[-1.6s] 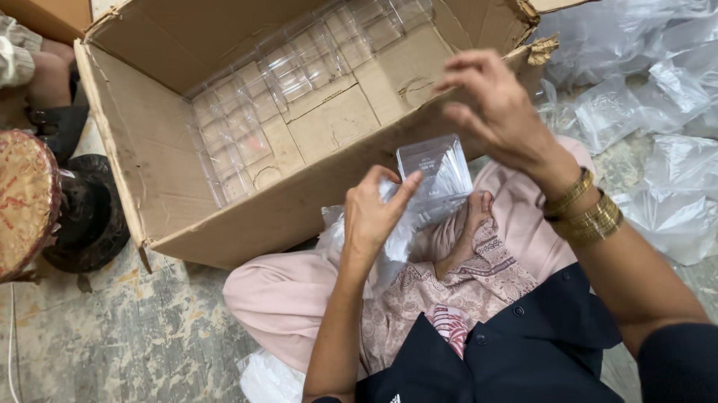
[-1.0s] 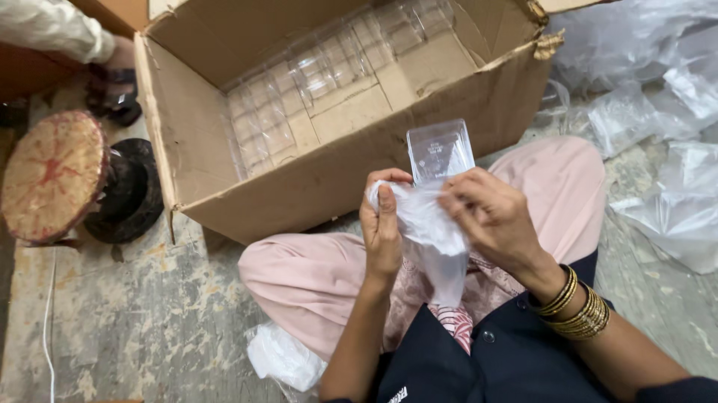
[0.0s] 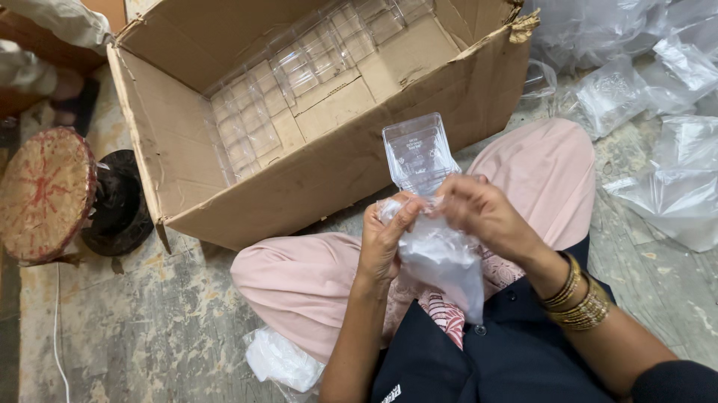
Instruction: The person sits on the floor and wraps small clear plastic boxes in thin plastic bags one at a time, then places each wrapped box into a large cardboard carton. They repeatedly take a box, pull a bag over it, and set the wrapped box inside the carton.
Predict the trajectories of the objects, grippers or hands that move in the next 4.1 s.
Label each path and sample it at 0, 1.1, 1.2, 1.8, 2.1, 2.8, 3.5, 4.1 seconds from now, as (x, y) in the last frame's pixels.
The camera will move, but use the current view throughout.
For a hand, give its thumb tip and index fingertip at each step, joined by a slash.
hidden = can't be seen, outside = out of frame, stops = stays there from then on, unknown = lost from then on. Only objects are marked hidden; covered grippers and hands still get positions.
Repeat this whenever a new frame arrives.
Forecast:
bunch of thin plastic bags: (432, 246) (358, 202) (354, 202) (369, 224) (399, 250) (374, 220) (366, 236) (395, 269)
small clear plastic box: (418, 152) (429, 154) (430, 155) (446, 176) (436, 184) (414, 184) (400, 201) (408, 224)
thin plastic bag: (443, 255) (424, 233) (426, 231) (444, 246) (430, 260) (403, 236) (407, 263) (423, 296)
left hand: (412, 207)/(417, 214) (429, 181)/(408, 118) (427, 189)/(412, 123) (426, 184)/(426, 154) (414, 178)/(414, 169) (398, 148)/(403, 154) (369, 183)/(371, 173) (392, 207)/(399, 209)
right hand: (445, 205)/(437, 210) (472, 190)/(475, 173) (477, 195)/(481, 177) (505, 200)/(489, 166) (483, 199)/(465, 184) (455, 168)/(449, 160) (455, 221)/(458, 196) (457, 260)/(460, 239)

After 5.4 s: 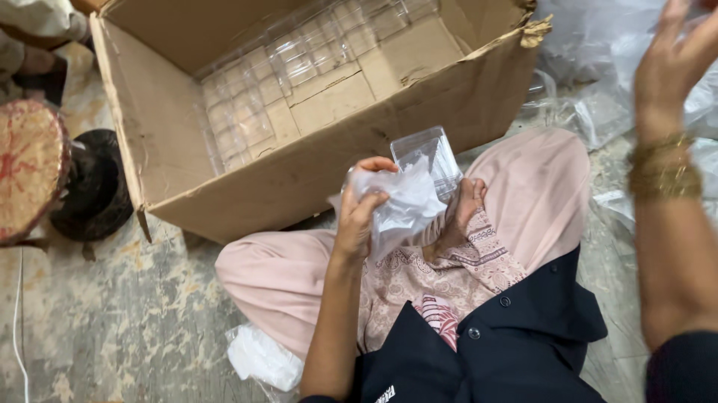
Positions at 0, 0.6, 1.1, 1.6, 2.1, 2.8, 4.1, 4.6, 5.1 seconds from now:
bunch of thin plastic bags: (396, 201) (394, 219) (421, 225) (428, 225) (428, 244) (433, 232) (450, 245) (436, 246) (372, 219)
small clear plastic box: (426, 159) (426, 159) (426, 159) (426, 159) (426, 159) (426, 159) (426, 159) (426, 159) (463, 185)
thin plastic bag: hidden hidden hidden hidden hidden hidden hidden (509, 230) (488, 218)
left hand: (384, 199)/(386, 168) (395, 193)/(385, 208) (417, 186)/(420, 185) (426, 189)/(425, 191) (426, 212)/(430, 206) (468, 210)/(463, 208) (453, 207)/(451, 215) (446, 217)/(450, 202) (469, 166)/(452, 143)
right hand: (677, 3)/outside (420, 206)/(426, 193) (437, 196)/(446, 196) (452, 184)/(451, 184) (453, 202)/(451, 196) (489, 184)/(482, 183) (482, 195)/(484, 192) (521, 205)/(514, 173) (493, 192)/(488, 178)

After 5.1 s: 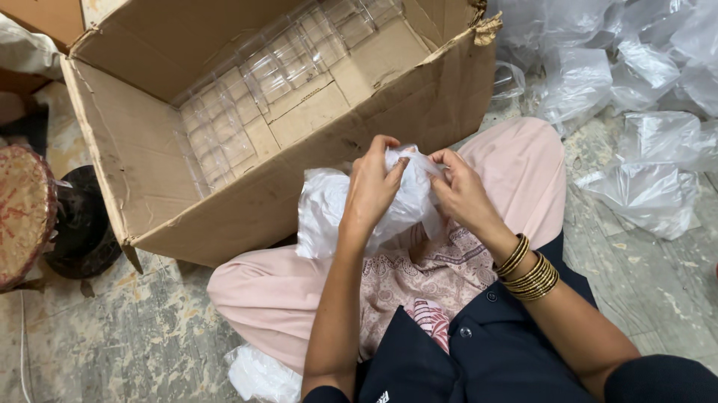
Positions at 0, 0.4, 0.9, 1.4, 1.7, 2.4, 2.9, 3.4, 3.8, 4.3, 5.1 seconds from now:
bunch of thin plastic bags: (331, 210) (330, 216) (384, 221) (373, 228) (379, 223) (425, 251) (439, 250) (432, 246) (438, 246) (399, 233) (386, 225)
small clear plastic box: (406, 174) (402, 176) (400, 168) (389, 194) (388, 196) (631, 45) (656, 71) stops
thin plastic bag: (407, 196) (408, 205) (404, 198) (388, 215) (390, 217) (625, 56) (653, 79) stops
thin plastic bag: hidden hidden hidden hidden hidden hidden hidden hidden hidden (460, 245) (435, 232)
left hand: (405, 157)/(391, 139) (409, 168)/(397, 142) (380, 153)/(380, 144) (368, 171)/(376, 171) (367, 178)/(375, 176) (410, 231)/(412, 199) (418, 224)/(421, 188) (423, 209)/(419, 220) (433, 217)/(426, 210) (440, 221)/(435, 203) (411, 182)/(409, 193)
right hand: (431, 176)/(427, 165) (424, 213)/(432, 188) (436, 179)/(430, 162) (416, 170)/(401, 159) (411, 183)/(397, 169) (648, 52)/(641, 56) (448, 214)/(447, 215) (441, 216)/(443, 215) (458, 197)/(456, 201) (488, 210)/(480, 187) (454, 193)/(443, 180)

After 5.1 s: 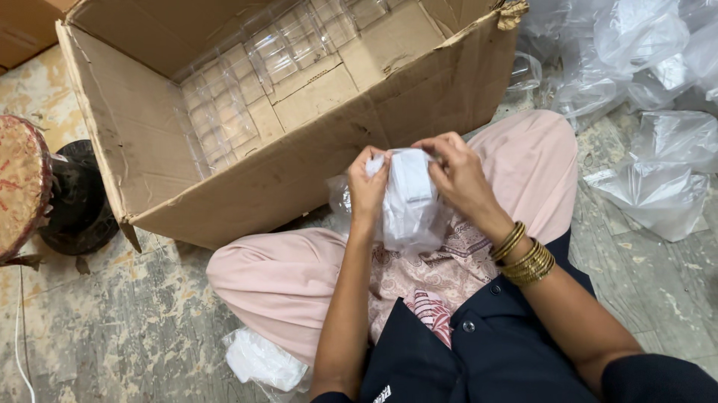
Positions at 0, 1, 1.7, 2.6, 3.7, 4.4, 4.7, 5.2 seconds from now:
bunch of thin plastic bags: (361, 196) (447, 210) (438, 234) (435, 234) (430, 223) (431, 220) (434, 229) (430, 238)
small clear plastic box: (411, 179) (642, 35) hidden hidden hidden hidden hidden hidden
thin plastic bag: (411, 204) (624, 42) hidden hidden hidden hidden hidden hidden
left hand: (389, 152)/(387, 164) (429, 174)/(440, 169) (447, 187)/(436, 195) (444, 185)/(439, 196) (433, 176)/(425, 189) (430, 182)/(429, 186) (436, 187)/(437, 196) (441, 201)/(441, 205)
right hand: (431, 163)/(420, 149) (681, 24)/(672, 34) (449, 200)/(449, 190) (456, 194)/(449, 191) (448, 189)/(445, 182) (452, 184)/(448, 180) (449, 195)/(452, 193) (457, 204)/(457, 200)

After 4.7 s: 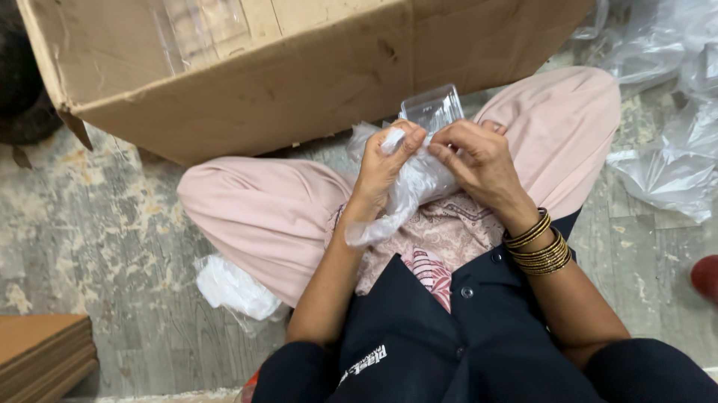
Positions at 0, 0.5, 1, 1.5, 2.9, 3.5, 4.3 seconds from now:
bunch of thin plastic bags: (406, 185) (399, 193) (401, 195) (404, 197) (384, 210) (388, 211) (329, 166)
small clear plastic box: (432, 112) (432, 112) (432, 112) (432, 112) (432, 112) (432, 112) (408, 137)
thin plastic bag: hidden hidden hidden hidden (400, 208) (404, 204) (404, 173)
left hand: (419, 135)/(418, 146) (421, 153)/(420, 158) (421, 159)/(418, 165) (412, 156)/(413, 160) (389, 160)/(399, 178) (392, 167)/(400, 176) (403, 142)/(400, 104)
right hand: (432, 149)/(436, 146) (439, 161)/(440, 156) (432, 165)/(434, 160) (432, 164)/(434, 163) (433, 158)/(432, 159) (430, 165)/(426, 173) (449, 145)/(444, 125)

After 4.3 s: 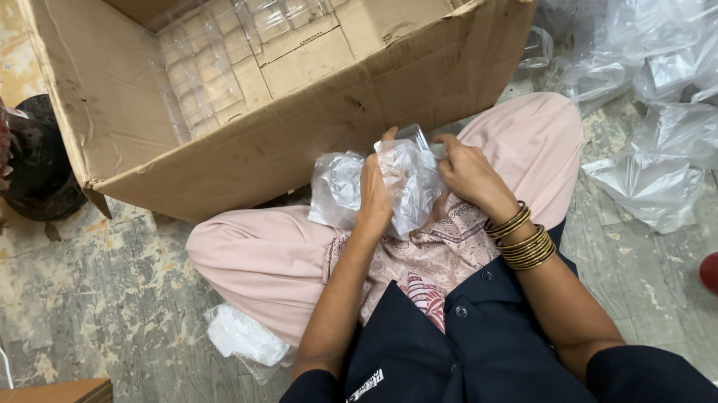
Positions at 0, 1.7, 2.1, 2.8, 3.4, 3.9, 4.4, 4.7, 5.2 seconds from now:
large cardboard carton: (275, 81) (275, 81) (242, 100) outside (274, 34) stops
bunch of thin plastic bags: (339, 190) (409, 192) (340, 154) (290, 105) (375, 140) (397, 171) (400, 162) stops
small clear plastic box: hidden (425, 157) (389, 165) (362, 145) (382, 129) (399, 115) stops
left hand: (403, 160)/(395, 127) (392, 174)/(400, 153) (335, 136)/(344, 135) (282, 85)/(292, 86) (359, 113)/(368, 115) (372, 135)/(383, 164) (394, 132)/(392, 132) stops

